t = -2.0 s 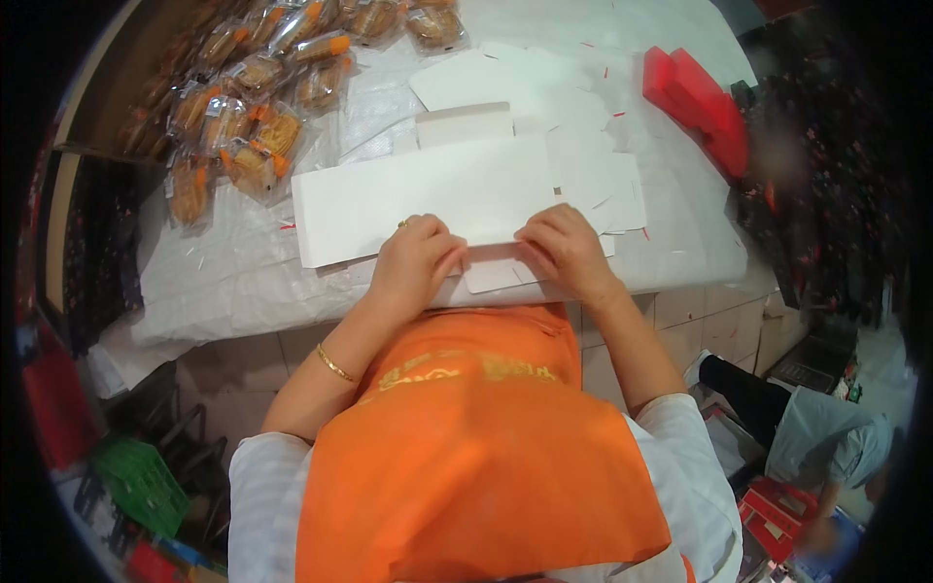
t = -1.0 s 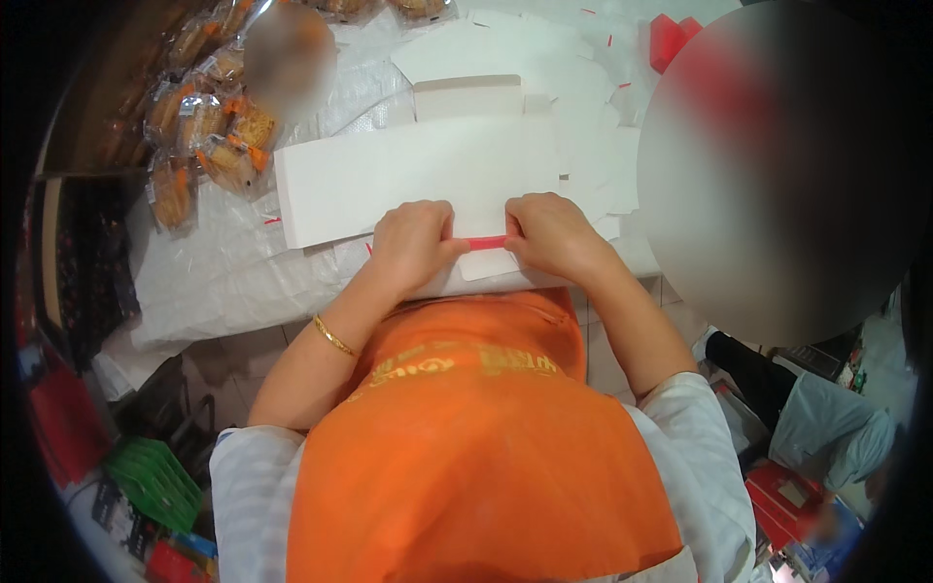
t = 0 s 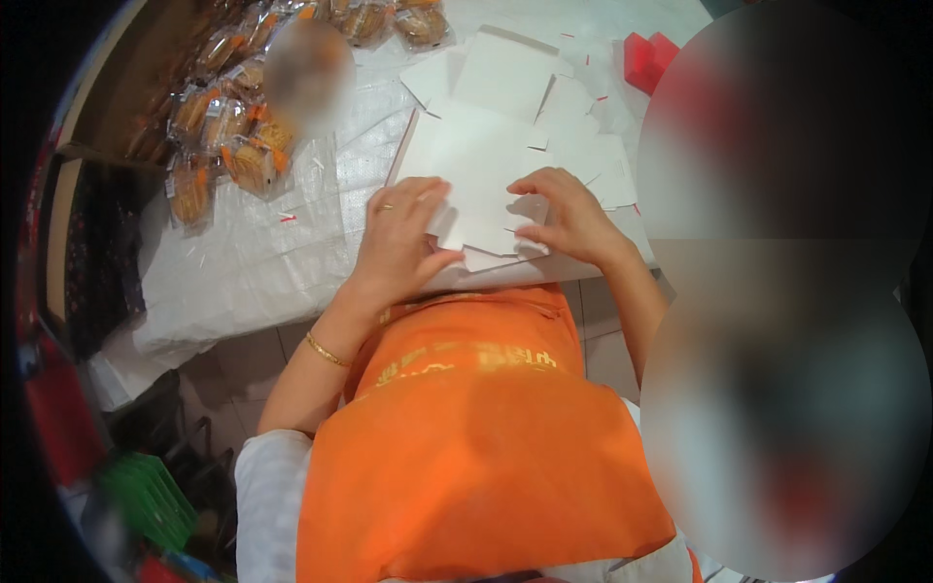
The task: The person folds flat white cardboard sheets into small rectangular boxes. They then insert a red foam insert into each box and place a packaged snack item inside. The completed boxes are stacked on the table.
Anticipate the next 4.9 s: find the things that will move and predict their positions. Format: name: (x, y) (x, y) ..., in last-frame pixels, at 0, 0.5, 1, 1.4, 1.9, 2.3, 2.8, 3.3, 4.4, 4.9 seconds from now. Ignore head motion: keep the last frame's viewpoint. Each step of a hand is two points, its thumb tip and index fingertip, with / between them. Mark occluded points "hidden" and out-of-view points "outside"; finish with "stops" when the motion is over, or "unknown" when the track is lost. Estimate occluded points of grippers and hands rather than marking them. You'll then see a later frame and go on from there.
red and white cardboard box: (474, 160) (471, 160) (468, 160) (465, 159) (468, 158) (468, 153) (477, 134) (574, 28) (397, 155) (407, 159)
left hand: (455, 254)/(447, 186) (438, 257)/(451, 212) (447, 229)/(443, 216) (436, 255)/(447, 220) (436, 252)/(446, 217) (451, 220)/(445, 208) (430, 168)/(416, 76) (438, 197)/(434, 163) (431, 187)/(421, 160) (436, 203)/(407, 145)
right hand: (524, 229)/(518, 191) (497, 259)/(494, 217) (483, 258)/(485, 218) (476, 256)/(476, 217) (478, 255)/(479, 218) (476, 242)/(483, 220) (520, 168)/(521, 164) (637, 122)/(623, 124) (407, 167)/(424, 170) (405, 173)/(421, 178)

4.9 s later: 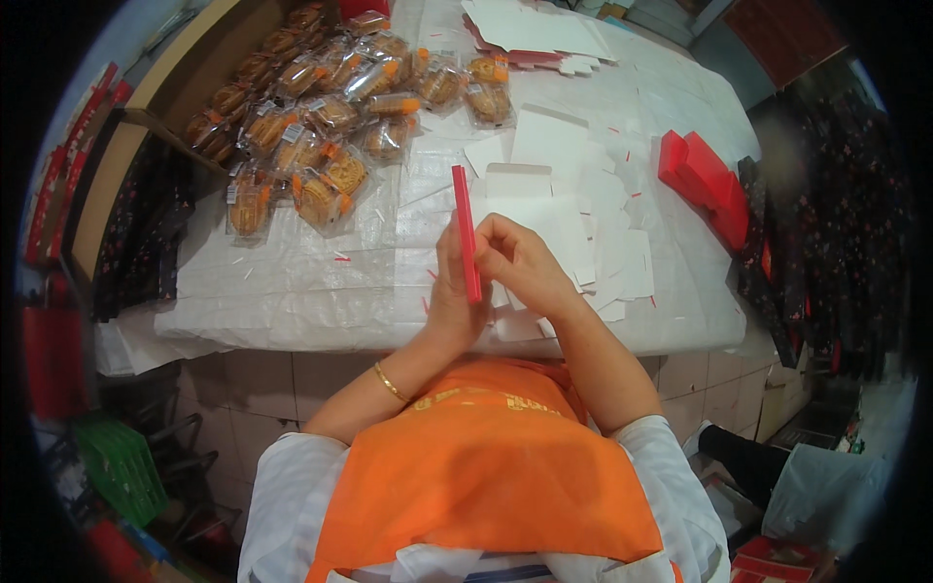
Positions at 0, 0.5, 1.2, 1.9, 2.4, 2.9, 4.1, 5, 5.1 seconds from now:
red and white cardboard box: (466, 233) (480, 238) (531, 225) (528, 331) (504, 352) (503, 340) stops
flat white cardboard box blank: hidden hidden (458, 222) (509, 233) stops
left hand: (480, 275)/(468, 220) (488, 267)/(473, 224) (490, 306)/(479, 246) (508, 321)/(513, 277) (480, 368)/(486, 354) (485, 331)/(486, 329) (479, 333)/(481, 317) (465, 333)/(478, 320) (466, 332)/(479, 317)
right hand: (467, 248)/(477, 253) (477, 243)/(485, 248) (555, 226)/(556, 218) (563, 331)/(564, 298) (535, 367)/(540, 365) (527, 265)/(529, 247) (535, 316)/(510, 301) (543, 325)/(516, 309) (542, 325)/(513, 312)

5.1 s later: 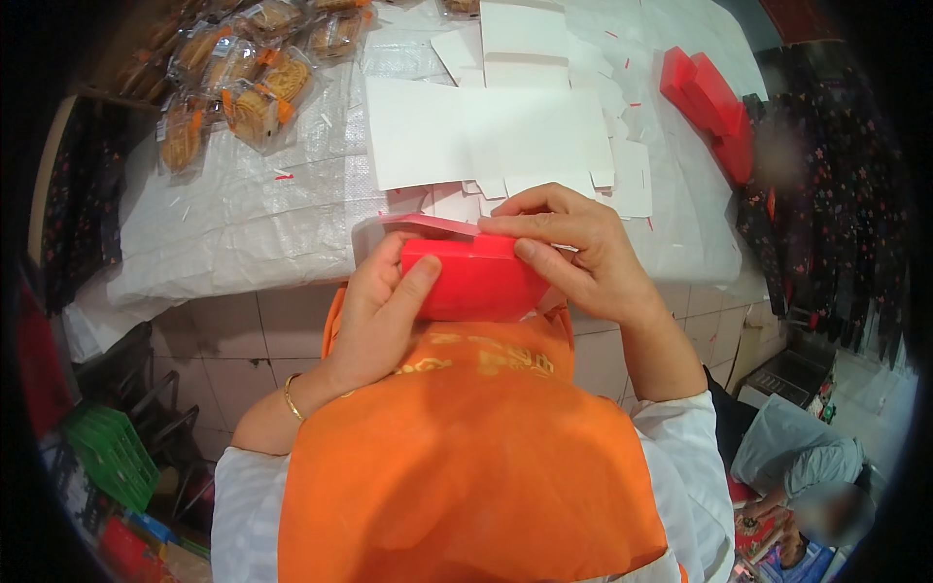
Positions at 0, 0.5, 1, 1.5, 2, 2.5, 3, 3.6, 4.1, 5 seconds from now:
red and white cardboard box: (474, 273) (473, 274) (471, 273) (471, 272) (468, 272) (468, 272) (471, 272) (491, 281) (486, 285) (478, 285)
left hand: (431, 256)/(447, 235) (441, 263)/(467, 258) (428, 254)/(462, 253) (430, 249)/(465, 248) (425, 248)/(433, 216) (418, 246)/(424, 231) (418, 235)/(424, 230) (435, 230)/(438, 239) (431, 231)/(440, 232) (420, 233)/(423, 238)
right hand: (529, 247)/(492, 229) (521, 254)/(489, 237) (520, 251)/(490, 237) (510, 251)/(491, 239) (505, 254)/(497, 245) (508, 255)/(500, 249) (511, 245)/(498, 238) (528, 257)/(510, 249) (523, 277)/(505, 257) (528, 276)/(494, 255)

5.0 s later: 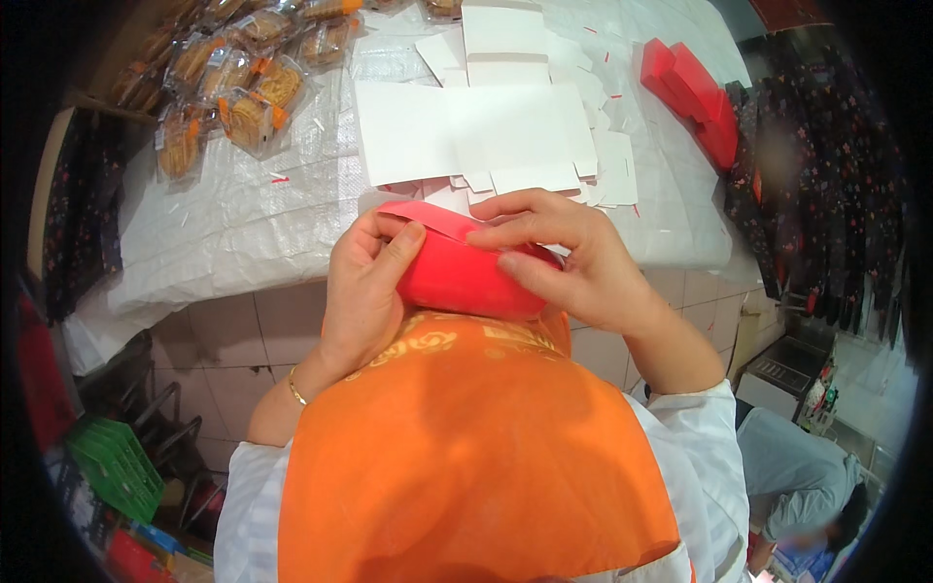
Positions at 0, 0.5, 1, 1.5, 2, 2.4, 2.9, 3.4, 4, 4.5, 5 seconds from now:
red and white cardboard box: (466, 270) (474, 252) (474, 176) (492, 233) (486, 260) (490, 275) (490, 270) (498, 290) (493, 287) (464, 106) (273, 204)
left hand: (410, 223)/(414, 229) (437, 182)/(430, 172) (411, 144)/(383, 82) (398, 150)/(425, 154) (375, 169)/(397, 212) (375, 199)/(391, 221) (407, 179)/(419, 189) (406, 206)/(440, 188) (452, 244)/(469, 196) (414, 192)/(389, 141) (245, 230)/(225, 209)
right hand: (513, 258)/(480, 240) (504, 233)/(462, 164) (542, 180)/(570, 91) (570, 155)/(541, 166) (585, 171)/(565, 196) (607, 175)/(575, 201) (581, 171)/(547, 165) (586, 204)/(554, 191) (573, 244)/(533, 219) (548, 118)/(545, 89) (365, 35)/outside

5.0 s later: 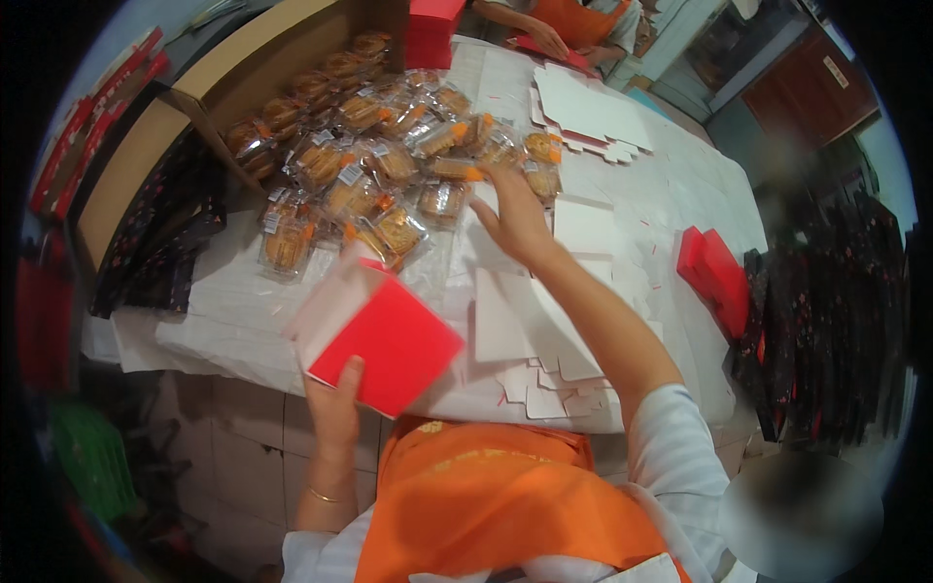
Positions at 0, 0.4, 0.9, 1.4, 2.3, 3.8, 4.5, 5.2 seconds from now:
red and white cardboard box: (382, 343) (434, 358) (510, 391) (540, 425) (544, 453) (549, 460) (547, 457) (542, 456)
packaged mooncake: (453, 169) (455, 162) (548, 320) hidden hidden hidden hidden hidden
left hand: (355, 357)/(332, 327) (412, 362)/(386, 329) (492, 387)/(469, 343) (517, 412)/(496, 353) (502, 410)/(486, 418) (514, 417)/(532, 404) (519, 408)/(539, 406) (508, 425)/(535, 398)
right hand: (477, 209)/(480, 172) (459, 170)/(470, 156) (584, 341)/(547, 284) (607, 385)/(604, 365) (608, 416)/(612, 392) (603, 419)/(576, 408) stops

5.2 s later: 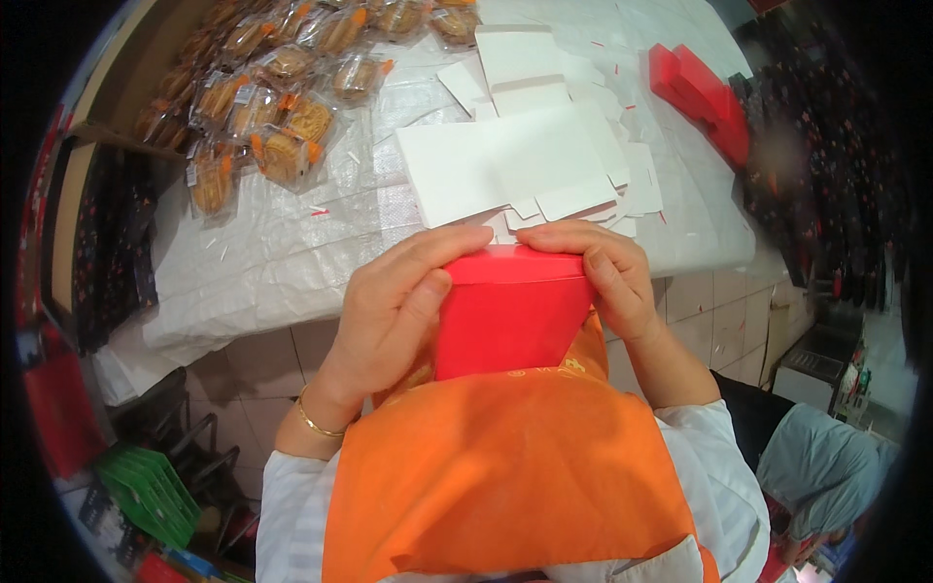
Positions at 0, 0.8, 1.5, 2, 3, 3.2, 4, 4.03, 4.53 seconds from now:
red and white cardboard box: (510, 312) (509, 317) (510, 312) (508, 312) (497, 326) (495, 327) (487, 338) stops
left hand: (446, 277)/(477, 235) (441, 257)/(475, 250) (458, 295)/(476, 243) (451, 280)/(472, 246) (414, 293)/(434, 288) (418, 294)/(433, 293) (409, 313)/(415, 315) (409, 313)/(415, 315) (416, 319)/(420, 302)
right hand: (587, 256)/(536, 244) (566, 280)/(524, 252) (578, 267)/(529, 260) (578, 255)/(523, 258) (568, 282)/(498, 269) (568, 286)/(497, 270) (559, 286)/(481, 284) stops

